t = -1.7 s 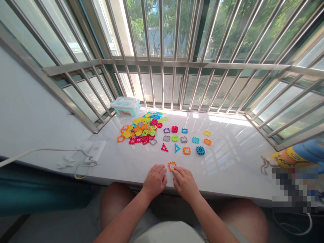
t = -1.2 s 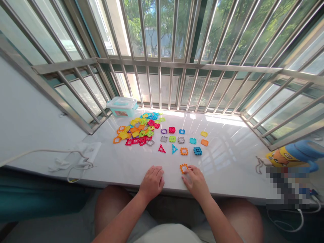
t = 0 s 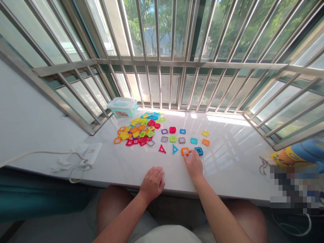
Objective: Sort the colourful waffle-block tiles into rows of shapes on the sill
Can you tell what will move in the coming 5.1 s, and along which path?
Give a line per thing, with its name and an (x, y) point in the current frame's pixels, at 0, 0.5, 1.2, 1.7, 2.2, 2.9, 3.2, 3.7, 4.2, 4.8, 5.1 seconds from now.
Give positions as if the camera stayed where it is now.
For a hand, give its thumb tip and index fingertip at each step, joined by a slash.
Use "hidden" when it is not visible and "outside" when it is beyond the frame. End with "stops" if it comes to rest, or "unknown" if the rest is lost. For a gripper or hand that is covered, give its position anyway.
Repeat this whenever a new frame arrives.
red square waffle tile: (130, 142) (130, 142) (127, 145) (127, 145) (139, 157) (163, 168) (165, 169) (165, 169) (164, 165) stops
left hand: (162, 179)/(165, 175) (161, 178)/(165, 175) (131, 154)/(129, 147) (130, 153)/(129, 147) (140, 160)/(140, 159) (160, 170)/(158, 172) (158, 168)/(153, 176) (148, 145)/(144, 159) (147, 143)/(144, 156) stops
right hand: (186, 154)/(189, 152) (184, 155)/(187, 158) (185, 156)/(186, 161) (184, 156)/(187, 161) (185, 156)/(187, 161) (184, 156)/(187, 161) (184, 156)/(187, 162) (176, 164)/(177, 166) (166, 170)/(166, 167) (168, 167)/(168, 166) (168, 168)/(169, 168)

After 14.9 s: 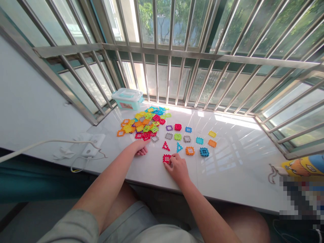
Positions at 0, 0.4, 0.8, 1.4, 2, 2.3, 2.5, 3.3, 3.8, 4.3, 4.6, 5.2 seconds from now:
red square waffle tile: (167, 159) (167, 159) (167, 159) (167, 158) (167, 158) (167, 158) (167, 158) (167, 158) (167, 158) (179, 137) (181, 127) (176, 126)
right hand: (166, 163)/(170, 165) (166, 163)/(170, 165) (166, 163)/(170, 165) (166, 163)/(170, 165) (166, 162)/(170, 165) (166, 163)/(170, 165) (166, 163)/(170, 165) (166, 163)/(170, 165) (166, 163)/(171, 166) (178, 141)/(182, 144) (179, 129)/(183, 131) (174, 126)/(177, 128)

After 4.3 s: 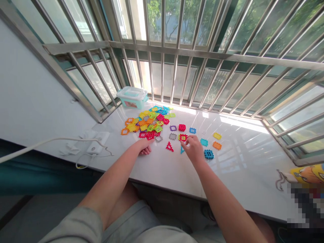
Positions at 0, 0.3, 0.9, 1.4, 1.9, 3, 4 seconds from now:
red square waffle tile: (183, 138) (185, 128) (180, 127) stops
grey square waffle tile: (159, 138) (159, 138) (159, 138) (157, 139) (162, 165) (192, 140) (191, 139)
right hand: (183, 142)/(187, 145) (184, 129)/(188, 132) (178, 127)/(182, 128) (155, 141)/(160, 138) (169, 170)/(160, 168) (195, 144)/(197, 141) (194, 142)/(195, 137)

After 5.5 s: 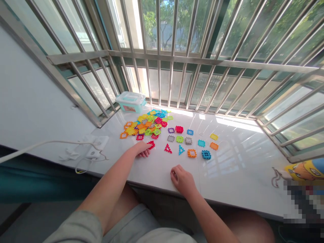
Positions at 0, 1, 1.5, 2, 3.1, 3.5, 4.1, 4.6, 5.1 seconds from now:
red square waffle tile: (150, 145) (162, 165) (166, 170) (168, 170) (172, 168) (171, 168) (172, 168) (173, 167) (173, 165)
red square waffle tile: (152, 143) (164, 161) (166, 167) (166, 167) (160, 156) stops
left hand: (155, 146)/(149, 154) (161, 164)/(153, 163) (164, 165)/(155, 165) (165, 165)/(155, 165) (146, 145)/(146, 148) (147, 143)/(147, 145) stops
right hand: (174, 174)/(173, 174) (169, 178)/(166, 168) (168, 178)/(169, 172) (171, 174)/(172, 172) (174, 171)/(175, 172) (174, 175)/(174, 171) (176, 173)/(177, 173) (175, 173)/(178, 173) (174, 170)/(176, 169)

